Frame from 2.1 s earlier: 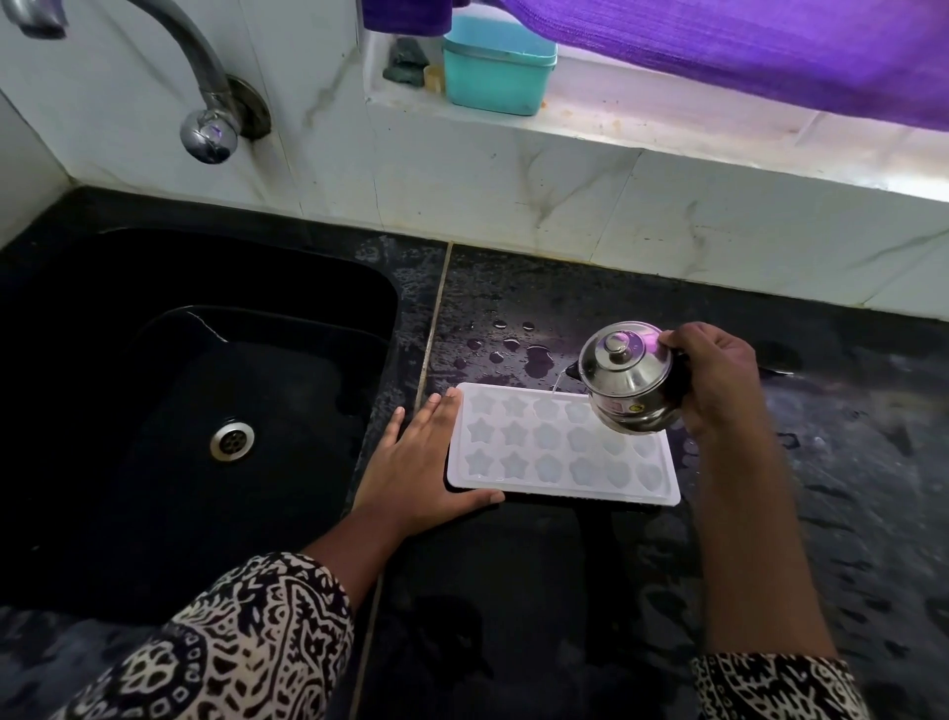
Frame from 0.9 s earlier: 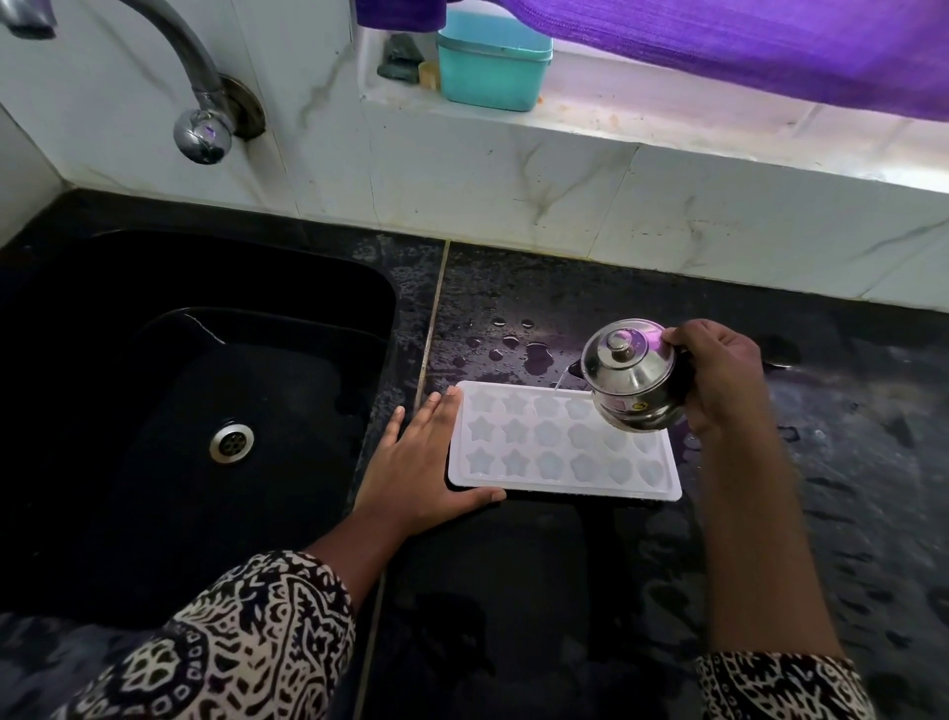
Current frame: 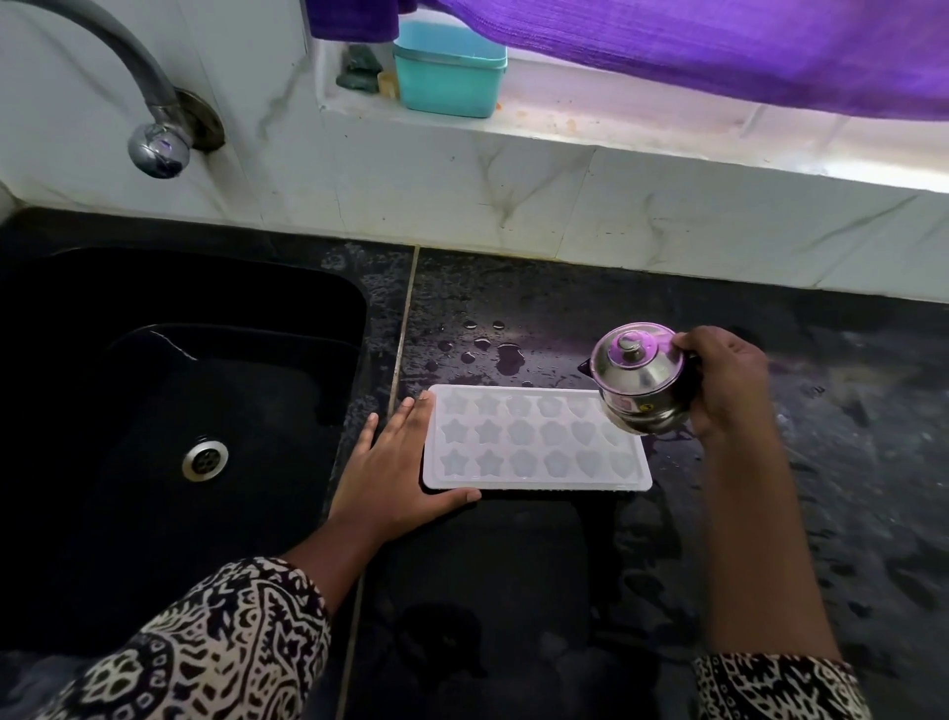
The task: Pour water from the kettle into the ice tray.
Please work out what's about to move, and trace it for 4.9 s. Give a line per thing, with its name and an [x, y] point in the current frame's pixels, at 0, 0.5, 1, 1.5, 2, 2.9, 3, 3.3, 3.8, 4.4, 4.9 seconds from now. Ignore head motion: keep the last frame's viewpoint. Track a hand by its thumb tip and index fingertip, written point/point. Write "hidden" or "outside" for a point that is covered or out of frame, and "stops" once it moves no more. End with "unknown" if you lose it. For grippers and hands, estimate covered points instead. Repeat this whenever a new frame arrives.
small steel kettle with lid: [641, 379] [642, 380] [642, 379] [636, 382] [640, 379] [662, 379] [666, 381] [672, 385] stops
right hand: [673, 341]/[680, 346] [668, 338]/[676, 346] [668, 340]/[677, 347] [662, 341]/[669, 351] [668, 339]/[678, 349] [701, 344]/[706, 347] [705, 346]/[707, 349] [705, 347]/[710, 356] stops

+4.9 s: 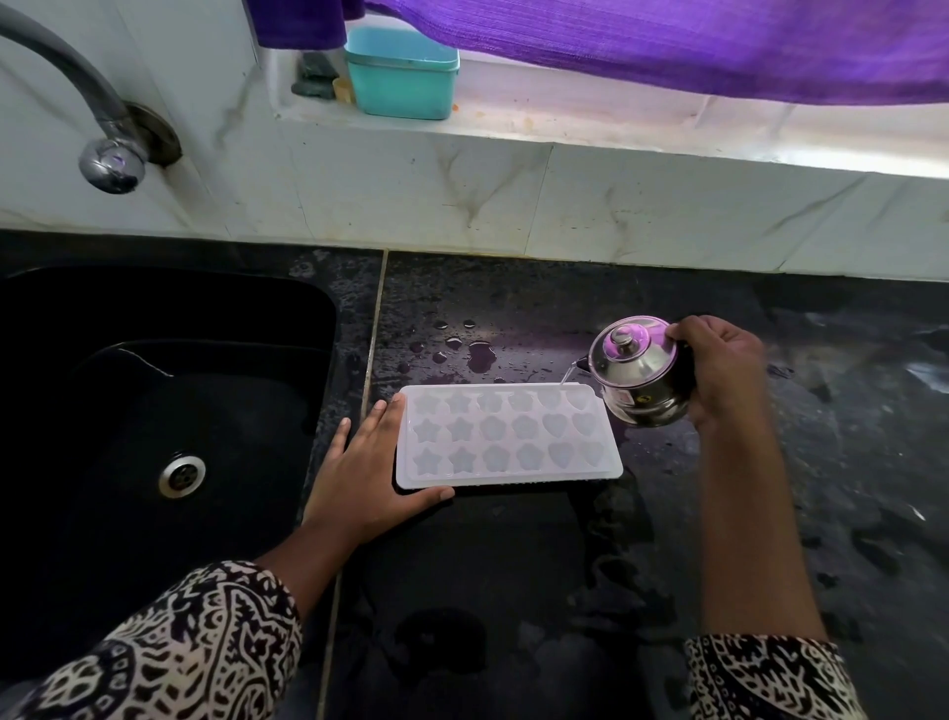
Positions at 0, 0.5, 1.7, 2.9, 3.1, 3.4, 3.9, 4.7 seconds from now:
small steel kettle with lid: [639, 371] [641, 369] [663, 376] [667, 379] [668, 378] [667, 378] [671, 375] [675, 372]
right hand: [667, 330]/[671, 337] [670, 327]/[674, 337] [700, 337]/[704, 344] [698, 339]/[702, 347] [700, 338]/[706, 347] [700, 338]/[706, 347] [704, 334]/[707, 343] [708, 332]/[711, 340]

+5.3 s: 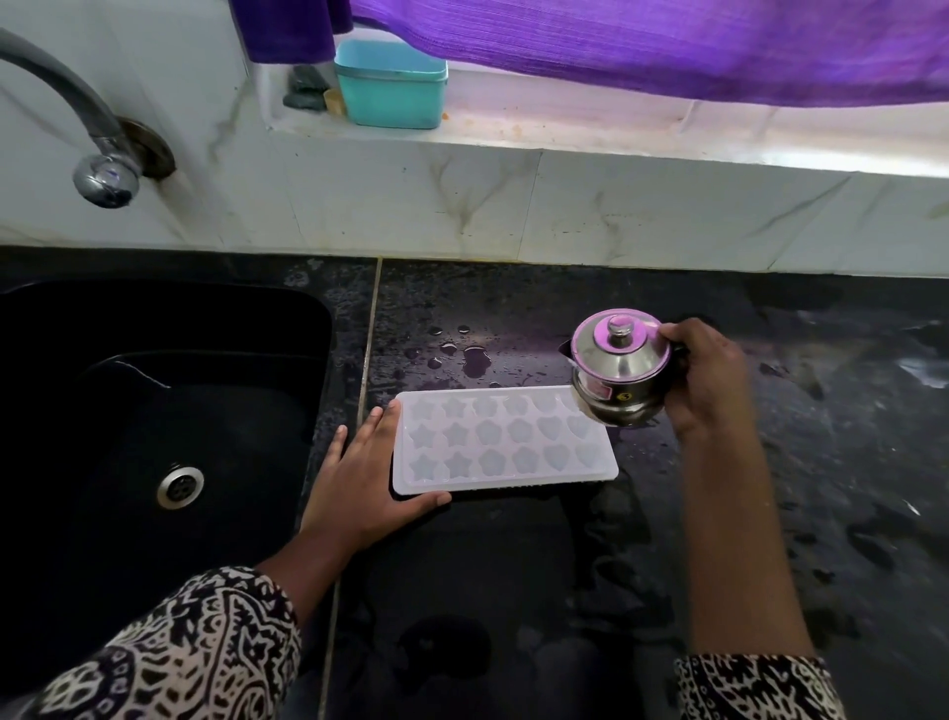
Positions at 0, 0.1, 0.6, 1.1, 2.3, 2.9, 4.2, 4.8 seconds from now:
small steel kettle with lid: [621, 367] [595, 372] [502, 388] [485, 397] [480, 389] [481, 386] [515, 390] [521, 392]
right hand: [658, 333]/[664, 334] [630, 337]/[639, 342] [526, 350]/[536, 358] [509, 357]/[525, 372] [502, 347]/[508, 359] [501, 343]/[512, 361] [539, 351]/[540, 351] [545, 349]/[563, 368]

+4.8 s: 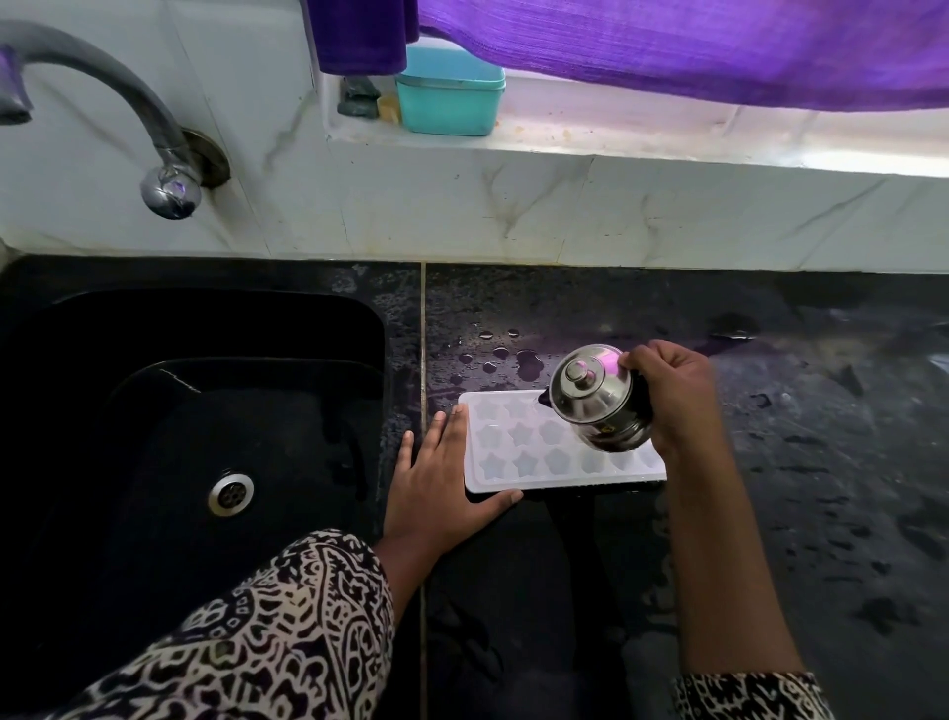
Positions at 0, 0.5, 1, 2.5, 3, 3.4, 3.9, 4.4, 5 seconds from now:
small steel kettle with lid: [601, 398] [604, 400] [606, 400] [630, 402] [633, 402] [634, 398] stops
right hand: [622, 355]/[647, 375] [625, 355]/[647, 375] [628, 355]/[653, 377] [655, 366]/[670, 376] [650, 360]/[676, 378] [648, 355]/[677, 372] [644, 350]/[665, 367] [642, 350]/[658, 366] [647, 349]/[657, 364]

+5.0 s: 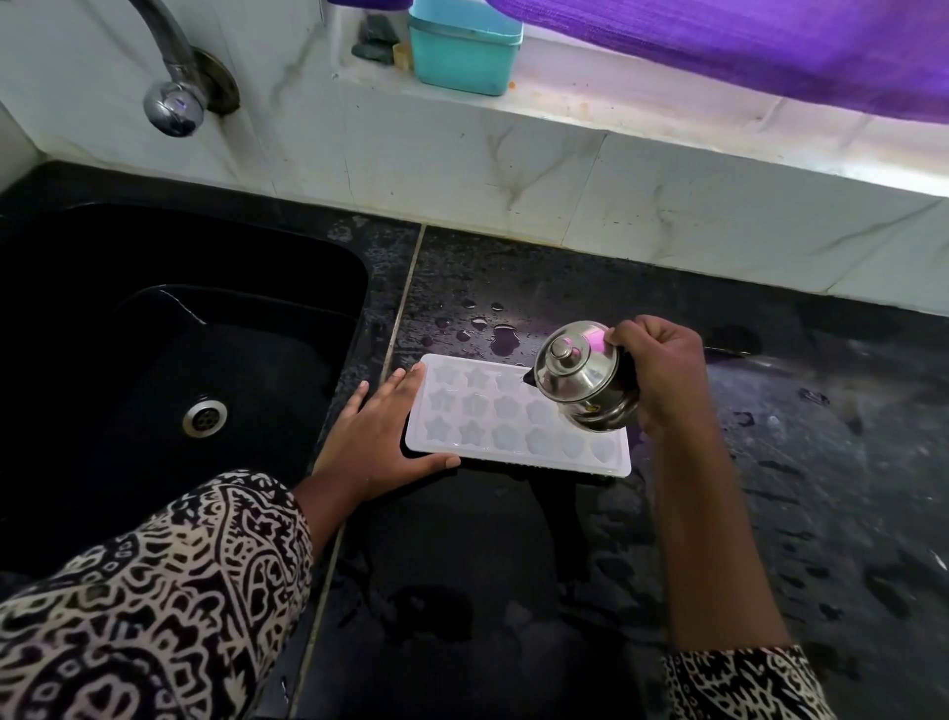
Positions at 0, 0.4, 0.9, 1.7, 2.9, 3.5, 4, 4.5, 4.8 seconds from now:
small steel kettle with lid: [584, 376] [586, 374] [586, 374] [604, 378] [630, 391] stops
right hand: [609, 332]/[615, 349] [611, 330]/[620, 346] [611, 331]/[621, 348] [636, 341]/[646, 349] [657, 349]/[684, 373] [653, 345]/[672, 366] [651, 344]/[668, 363] [659, 345]/[667, 357] [659, 342]/[673, 359]

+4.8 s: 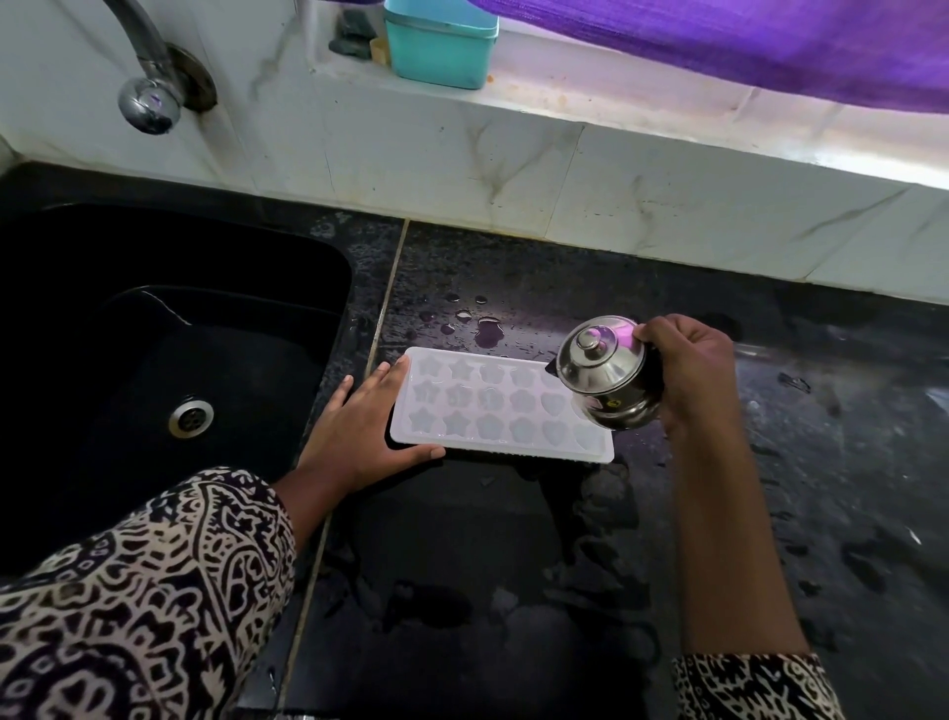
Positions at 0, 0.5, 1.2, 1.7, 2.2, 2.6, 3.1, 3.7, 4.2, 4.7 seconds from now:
small steel kettle with lid: [608, 371] [610, 372] [634, 381] [639, 382] [644, 380] [647, 379] [650, 377] [659, 384] [674, 391] [675, 389]
right hand: [637, 328]/[649, 343] [637, 330]/[649, 345] [664, 340]/[685, 360] [669, 339]/[689, 363] [675, 336]/[699, 364] [679, 333]/[700, 360] [684, 332]/[708, 358] [694, 346]/[703, 355] [707, 350]/[722, 370] [708, 345]/[725, 368]

